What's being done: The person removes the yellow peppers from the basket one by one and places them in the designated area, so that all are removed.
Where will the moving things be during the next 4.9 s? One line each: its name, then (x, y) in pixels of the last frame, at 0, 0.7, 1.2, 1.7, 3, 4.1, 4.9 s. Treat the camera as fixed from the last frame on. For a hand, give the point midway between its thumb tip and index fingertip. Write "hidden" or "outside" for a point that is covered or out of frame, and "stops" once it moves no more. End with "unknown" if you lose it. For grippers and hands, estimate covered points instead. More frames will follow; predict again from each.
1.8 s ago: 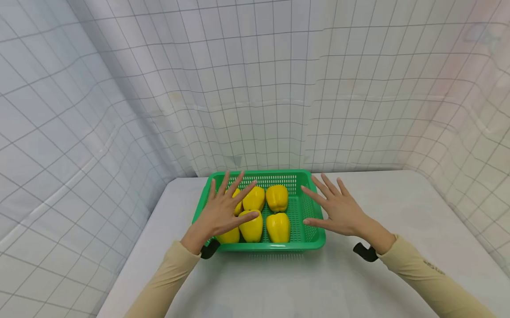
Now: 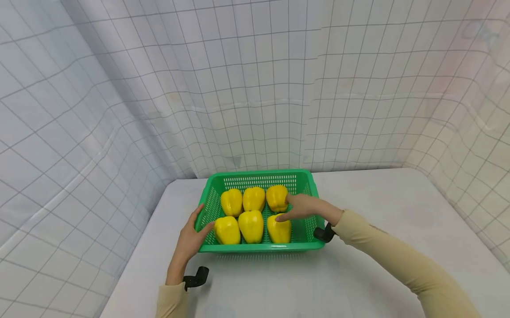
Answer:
yellow bell pepper: (279, 229) (279, 228) (279, 229) (279, 229) (277, 229) (278, 217) (286, 204)
right hand: (273, 211) (271, 221) (269, 223) (266, 220) (267, 222) (269, 210) (277, 196)

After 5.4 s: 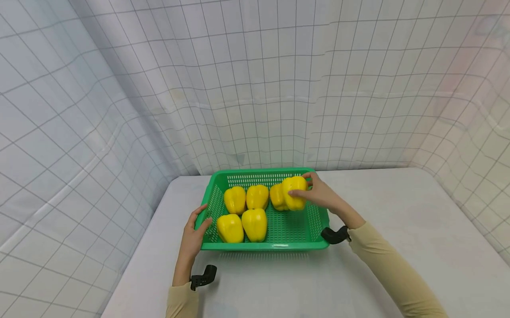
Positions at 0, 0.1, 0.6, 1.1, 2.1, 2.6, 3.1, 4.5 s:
yellow bell pepper: (295, 193) (296, 191) (304, 183) (312, 179) (331, 173) (337, 175) (342, 179) (340, 190)
right hand: (288, 185) (290, 182) (298, 175) (305, 171) (325, 164) (331, 166) (335, 171) (333, 183)

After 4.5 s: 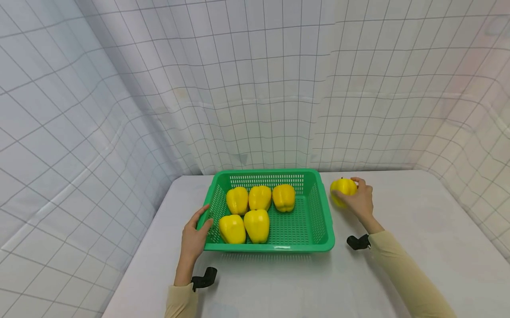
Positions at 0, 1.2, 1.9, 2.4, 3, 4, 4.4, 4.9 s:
right hand: (336, 185) (333, 185) (332, 187) (333, 186) (325, 171) (276, 181) (271, 187) (270, 189)

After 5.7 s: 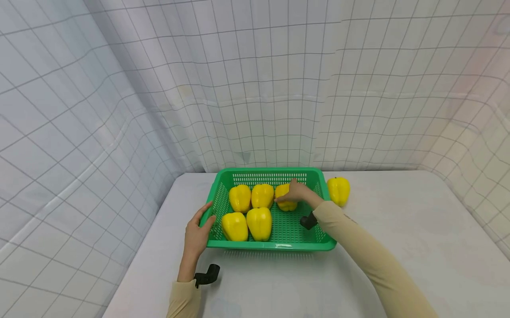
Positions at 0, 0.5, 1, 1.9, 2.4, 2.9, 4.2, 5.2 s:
yellow bell pepper: (286, 197) (287, 198) (289, 201) (290, 201) (289, 197) (289, 189) (300, 181) (331, 171)
right hand: (277, 189) (278, 190) (279, 193) (279, 194) (279, 190) (278, 184) (291, 175) (323, 164)

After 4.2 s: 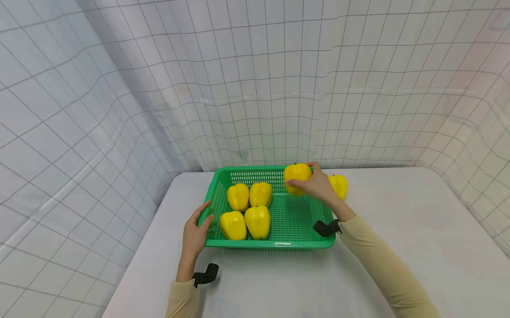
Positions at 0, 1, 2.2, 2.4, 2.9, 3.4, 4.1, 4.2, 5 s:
yellow bell pepper: (297, 179) (329, 169) (361, 174) (364, 177) (364, 184) (361, 187) stops
right hand: (289, 173) (320, 162) (354, 168) (356, 171) (357, 179) (354, 182) stops

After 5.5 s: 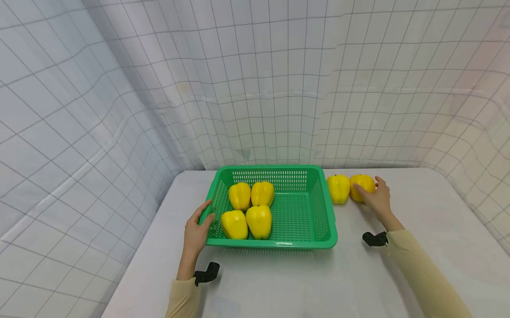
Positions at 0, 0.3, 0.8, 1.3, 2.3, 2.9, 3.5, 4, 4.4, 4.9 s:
right hand: (359, 180) (360, 173) (331, 163) (286, 176) (247, 209) (247, 214) (246, 216) (248, 218) (252, 218) (250, 213)

